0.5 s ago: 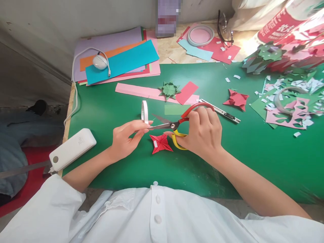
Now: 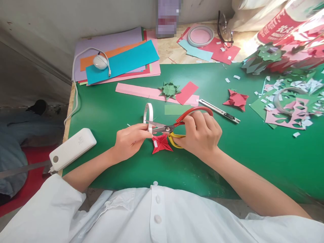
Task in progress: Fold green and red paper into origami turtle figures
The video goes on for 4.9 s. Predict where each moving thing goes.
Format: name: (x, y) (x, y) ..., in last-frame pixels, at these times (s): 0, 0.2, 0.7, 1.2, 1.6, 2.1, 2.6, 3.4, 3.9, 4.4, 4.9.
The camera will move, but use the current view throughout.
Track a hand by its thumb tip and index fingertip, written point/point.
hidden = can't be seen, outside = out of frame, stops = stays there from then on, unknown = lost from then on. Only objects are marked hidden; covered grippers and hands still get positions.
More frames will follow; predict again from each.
red origami piece: (161, 143) (161, 143) (161, 143) (161, 143) (161, 143) (162, 144) (167, 157) (163, 142) (159, 136) (157, 136) (159, 132)
white tape roll: (148, 117) (149, 117) (146, 115) (133, 108) stops
red and yellow scissors: (174, 128) (173, 129) (173, 130) (184, 114) (178, 115) stops
small white tape piece: hidden hidden hidden (142, 118) (156, 120) (155, 125) (164, 134) (181, 120) (169, 135) (164, 141) (158, 139)
left hand: (146, 133)/(152, 139) (145, 133)/(152, 140) (145, 131)/(147, 139) (136, 122)/(143, 124) (152, 136)/(159, 126) (152, 138)/(159, 131) (157, 147)/(166, 140) (154, 138)/(156, 136) (156, 137)/(151, 134) (154, 135)/(149, 133) (156, 136)/(153, 134)
right hand: (165, 130)/(182, 124) (173, 125)/(184, 126) (171, 126)/(188, 133) (185, 116)/(189, 112) (186, 119)/(180, 112) (184, 121)/(178, 113) (169, 134)/(170, 135) (181, 119)/(183, 122) (171, 135)/(169, 135) (167, 145)/(165, 143) (161, 139)/(159, 139)

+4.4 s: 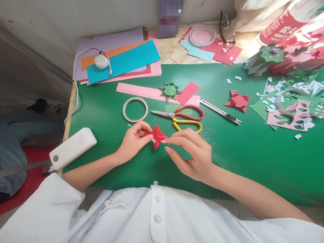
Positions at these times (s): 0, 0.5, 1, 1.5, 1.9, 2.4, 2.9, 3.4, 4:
small white tape piece: (165, 141) (159, 139) (160, 139) (160, 139) (159, 139) (158, 141) (158, 142) (159, 142) (154, 146)
left hand: (154, 135)/(150, 133) (157, 136)/(154, 134) (160, 142)/(161, 133) (160, 144)/(162, 134) (160, 142)/(161, 135) (156, 141)/(151, 141) (156, 141)/(150, 139) (157, 139)/(150, 135) (156, 137)/(145, 134)
right hand: (168, 145)/(165, 143) (161, 139)/(160, 139) (160, 136)/(161, 141) (160, 136)/(161, 142) (160, 136)/(158, 141) (160, 138)/(157, 139) (161, 139)/(165, 141) (163, 134)/(166, 134) (160, 141)/(164, 135)

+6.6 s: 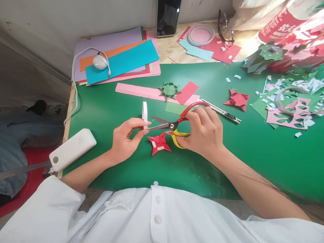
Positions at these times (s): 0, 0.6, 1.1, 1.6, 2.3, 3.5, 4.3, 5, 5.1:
white tape roll: (145, 113) (150, 117) (148, 116) (139, 110) (132, 106) stops
red and yellow scissors: (177, 126) (172, 128) (173, 130) (183, 118) (178, 113) stops
small white tape piece: hidden hidden hidden (142, 125) (151, 122) (165, 134) (170, 120) (168, 120) (166, 122)
left hand: (146, 131)/(148, 125) (146, 133)/(149, 140) (145, 131)/(144, 140) (138, 123)/(142, 132) (141, 126)/(152, 127) (154, 145)/(165, 139) (157, 144)/(161, 140) (155, 140)/(156, 138) (156, 138)/(155, 137)
right hand: (170, 127)/(183, 119) (171, 126)/(182, 124) (171, 127)/(184, 128) (180, 118)/(195, 120) (182, 118)/(179, 110) (167, 137)/(167, 139) (168, 134)/(170, 123) (164, 136)/(168, 124) (162, 138)/(166, 125)

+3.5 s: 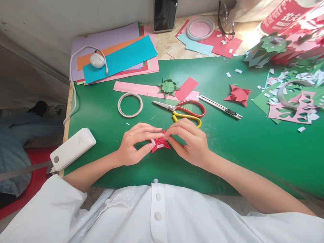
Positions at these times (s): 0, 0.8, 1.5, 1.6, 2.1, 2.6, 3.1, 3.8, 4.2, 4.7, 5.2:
red origami piece: (160, 142) (160, 143) (158, 139) (156, 137) (161, 134) (162, 134) (160, 134) (160, 134) (160, 135) (160, 136) (163, 137)
small white tape piece: (160, 146) (158, 148) (158, 144) (157, 142) (157, 139) (160, 140) hidden hidden hidden hidden hidden
small white tape piece: (164, 132) (169, 118) (167, 118) (165, 119) (171, 116) (175, 121) (159, 137) (158, 137) (158, 137) (156, 140) (157, 142)
left hand: (153, 143)/(164, 137) (157, 142)/(161, 138) (155, 138)/(156, 136) (155, 136)/(154, 135) (154, 135)/(157, 135) (157, 139)/(160, 133) (159, 142)/(162, 132) (158, 142)/(159, 133) (157, 139)/(159, 132) (155, 139)/(151, 139) (154, 140)/(152, 142)
right hand: (166, 135)/(166, 137) (168, 131)/(168, 121) (163, 134)/(167, 121) (161, 136)/(165, 123) (171, 127)/(173, 119) (176, 121)/(177, 121) (161, 132)/(160, 134) (160, 132)/(159, 134) (160, 133)/(158, 134) (159, 136)/(161, 139) (158, 146)/(162, 144)

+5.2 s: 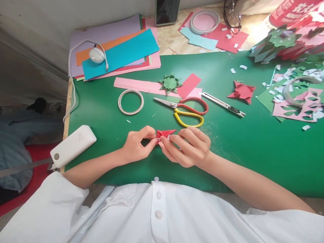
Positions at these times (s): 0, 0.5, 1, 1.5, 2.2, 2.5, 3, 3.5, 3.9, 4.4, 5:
red origami piece: (164, 135) (162, 138) (161, 138) (159, 140) (160, 133) (163, 133) (168, 143) stops
white tape roll: (131, 101) (131, 101) (131, 101) (131, 101) (131, 101) (131, 101) (131, 102) (136, 99) (139, 106) (141, 106) (147, 108)
red and yellow scissors: (181, 107) (181, 107) (181, 107) (181, 107) (181, 107) (181, 107) (181, 107) (179, 107) (186, 108) (184, 115) (175, 122)
small white tape piece: hidden (162, 142) (161, 142) (158, 144) (159, 138) (163, 139) (171, 146) stops
small white tape piece: (158, 140) hidden hidden hidden (155, 131) (158, 133) (165, 146) stops
left hand: (155, 138)/(153, 140) (157, 138)/(153, 139) (156, 138)/(153, 135) (158, 138)/(149, 131) (158, 133)/(148, 125) (159, 134)/(153, 126) (136, 113)/(134, 107) (135, 111)/(134, 108) (144, 121)/(142, 110) (144, 124)/(148, 115) (143, 127)/(153, 130)
right hand: (159, 143)/(163, 142) (165, 132)/(166, 130) (163, 134)/(165, 138) (160, 136)/(163, 140) (168, 127)/(170, 129) (172, 121)/(173, 127) (163, 129)/(167, 128) (186, 115)/(183, 105) (189, 114)/(189, 109) (170, 122)/(185, 109) (170, 121)/(183, 116)

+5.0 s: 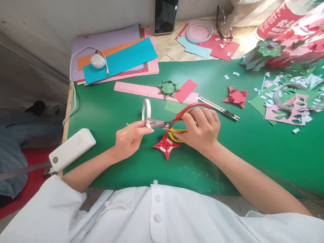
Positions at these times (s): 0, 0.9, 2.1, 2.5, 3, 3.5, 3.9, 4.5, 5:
white tape roll: (146, 112) (138, 107) (131, 107) stops
red and yellow scissors: (173, 125) (179, 118) (175, 113) stops
small white tape piece: hidden (144, 120) (167, 138) (165, 139) (165, 139) (168, 130) (163, 124) stops
left hand: (143, 130)/(152, 133) (137, 125)/(142, 132) (157, 151)/(166, 140) (158, 153)/(167, 141) (157, 149)/(167, 140) (154, 140)/(156, 130) (158, 144)/(159, 137) (158, 147)/(166, 147) (161, 150)/(166, 146)
right hand: (168, 125)/(181, 119) (178, 116)/(187, 119) (166, 134)/(168, 132) (167, 138)/(166, 140) (166, 137)/(167, 141) (171, 130)/(172, 133) (169, 134)/(163, 126) (166, 135)/(165, 128) (165, 134)/(167, 128)

